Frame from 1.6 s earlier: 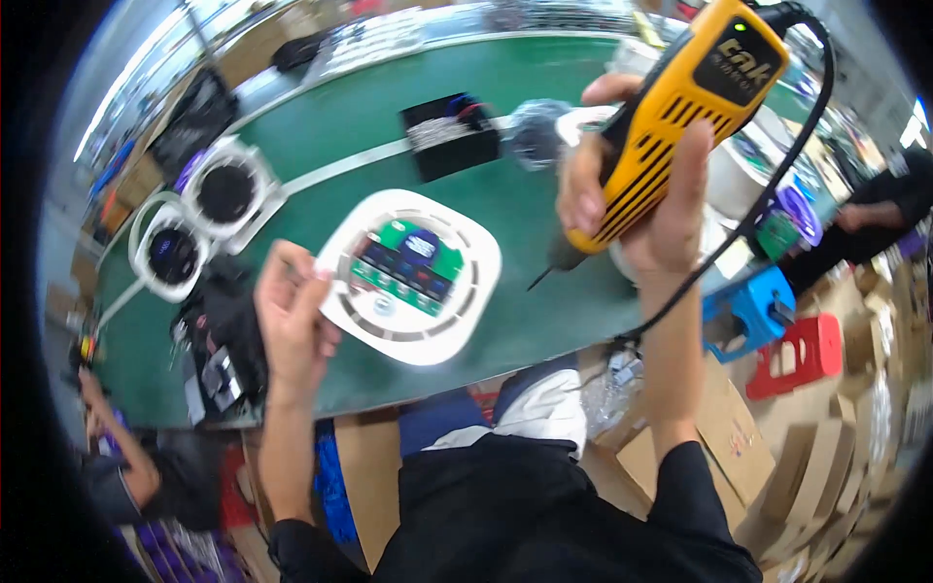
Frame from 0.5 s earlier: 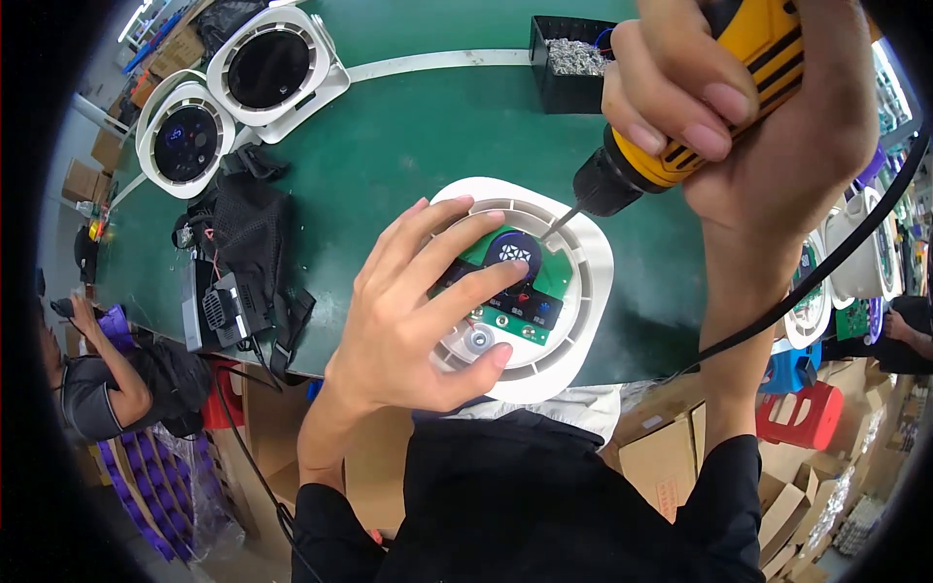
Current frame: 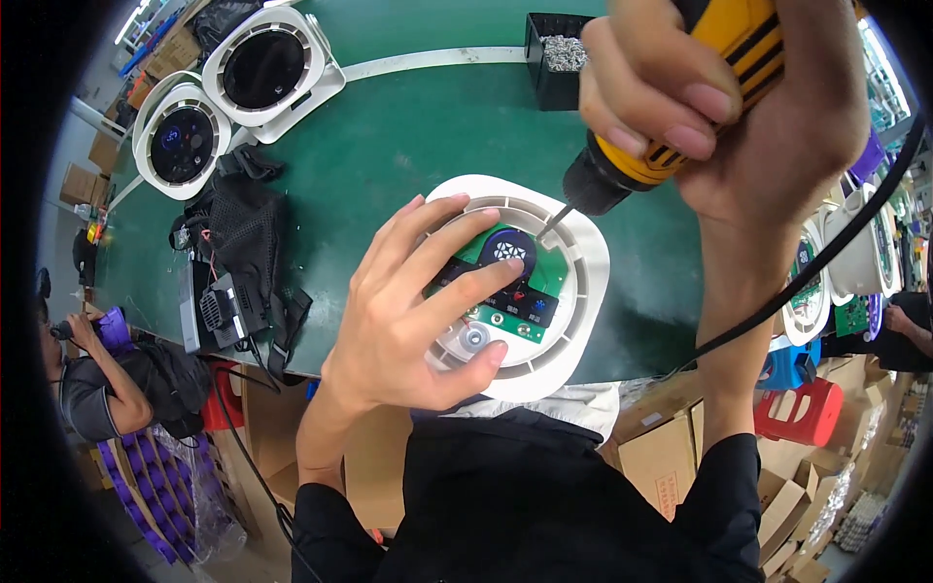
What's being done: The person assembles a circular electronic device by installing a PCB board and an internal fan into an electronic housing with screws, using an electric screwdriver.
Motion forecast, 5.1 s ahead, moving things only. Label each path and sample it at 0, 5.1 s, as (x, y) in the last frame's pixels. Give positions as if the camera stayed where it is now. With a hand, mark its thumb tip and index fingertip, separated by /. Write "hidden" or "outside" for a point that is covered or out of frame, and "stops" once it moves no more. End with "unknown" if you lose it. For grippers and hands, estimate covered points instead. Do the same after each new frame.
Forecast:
white fan housing with green circuit board: (506, 287) (522, 214)
left hand: (492, 341)/(510, 270) (479, 252)/(491, 201)

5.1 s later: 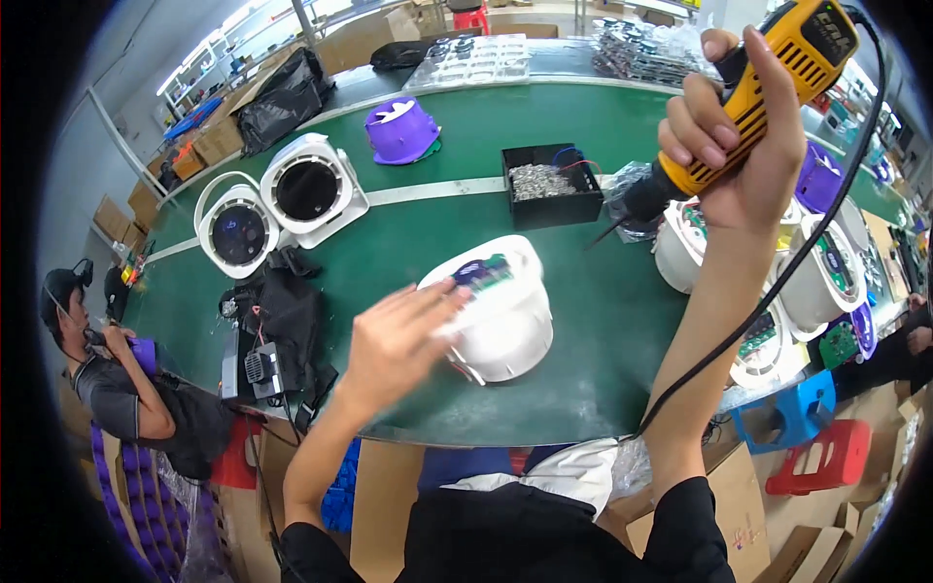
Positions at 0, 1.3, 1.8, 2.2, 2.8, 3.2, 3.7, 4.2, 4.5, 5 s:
yellow and black electric screwdriver: (744, 109) (613, 137) (555, 187) (554, 200) (547, 205) (547, 203) (547, 201) (543, 202) (547, 202) (563, 193)
white fan housing with green circuit board: (488, 309) (501, 301) (488, 279) (492, 276) (493, 277) (491, 276) (491, 276) (491, 276) (491, 277) (484, 269)
left hand: (458, 337)/(464, 300) (495, 317)/(501, 233) (479, 318)/(489, 213) (480, 312)/(489, 213) (482, 312)/(489, 210) (480, 313)/(487, 211) (479, 314)/(486, 211) (479, 315)/(487, 208) (480, 312)/(488, 212) (473, 305)/(468, 205)
right hand: (759, 41)/(704, 47) (584, 12)/(582, 55) (547, 82)/(552, 126) (532, 92)/(528, 118) (508, 102)/(514, 138) (494, 91)/(494, 125) (512, 93)/(520, 129) (495, 86)/(503, 119) (500, 89)/(504, 124) (500, 89)/(518, 126)

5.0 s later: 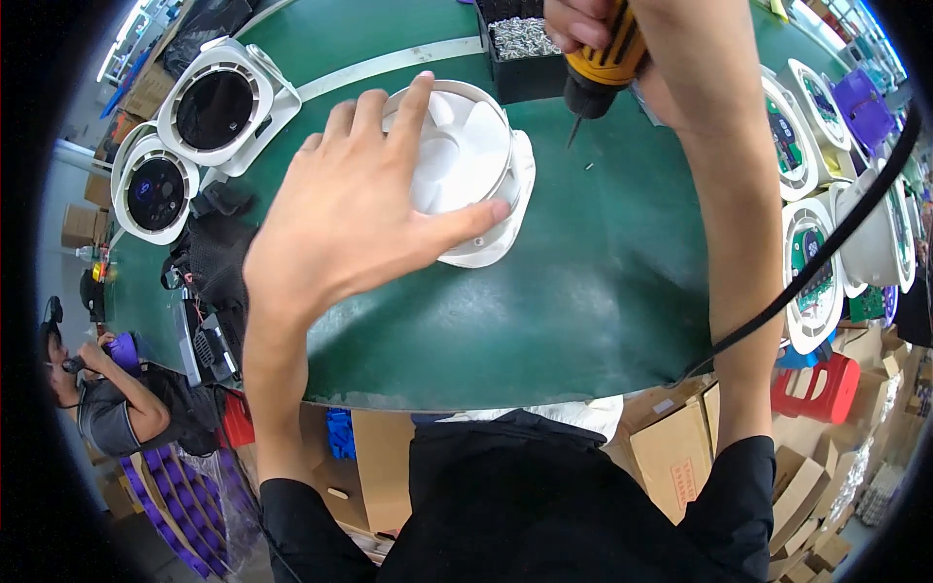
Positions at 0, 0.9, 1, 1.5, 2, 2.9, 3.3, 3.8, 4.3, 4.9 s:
yellow and black electric screwdriver: (612, 44) (553, 63) (555, 62) (537, 59) (518, 54) (619, 5) (521, 34) (483, 54) (473, 58) (509, 38)
white fan housing with green circuit board: (458, 171) (458, 164) (456, 166) (455, 165) (455, 161) (439, 154) (408, 180) (426, 182) stops
left hand: (446, 226)/(425, 79) (457, 208)/(473, 88) (458, 210)/(472, 89) (452, 201)/(481, 90) (441, 202)/(486, 91) (476, 166)/(460, 61) (403, 222)/(423, 81) (398, 228)/(433, 84) (400, 231)/(437, 83) (396, 229)/(444, 84)

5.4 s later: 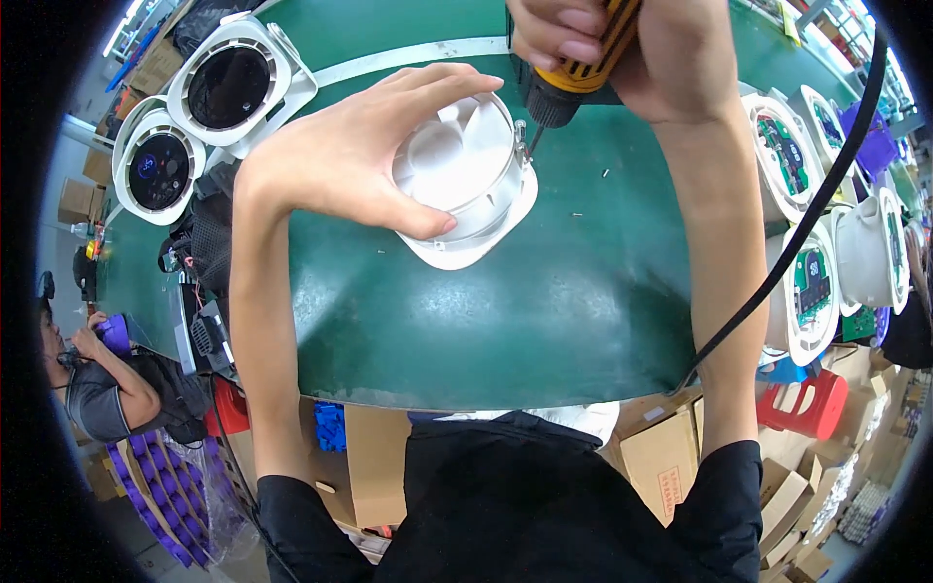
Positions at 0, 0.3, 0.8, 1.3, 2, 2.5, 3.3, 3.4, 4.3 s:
yellow and black electric screwdriver: (588, 50) (603, 46) (585, 54) (599, 55) (550, 78) (537, 87) (627, 33) (631, 31) (677, 29)
white fan housing with green circuit board: (462, 176) (460, 178) (463, 179) (457, 181) (455, 152) (453, 156) (457, 153) (459, 154) (456, 144)
left hand: (432, 224)/(480, 81) (429, 221)/(484, 78) (435, 224)/(480, 80) (434, 223)/(482, 79) (483, 187)/(477, 66) (486, 184)/(476, 78) (497, 170)/(464, 57) (501, 170)/(464, 59) (532, 138)/(538, 108)

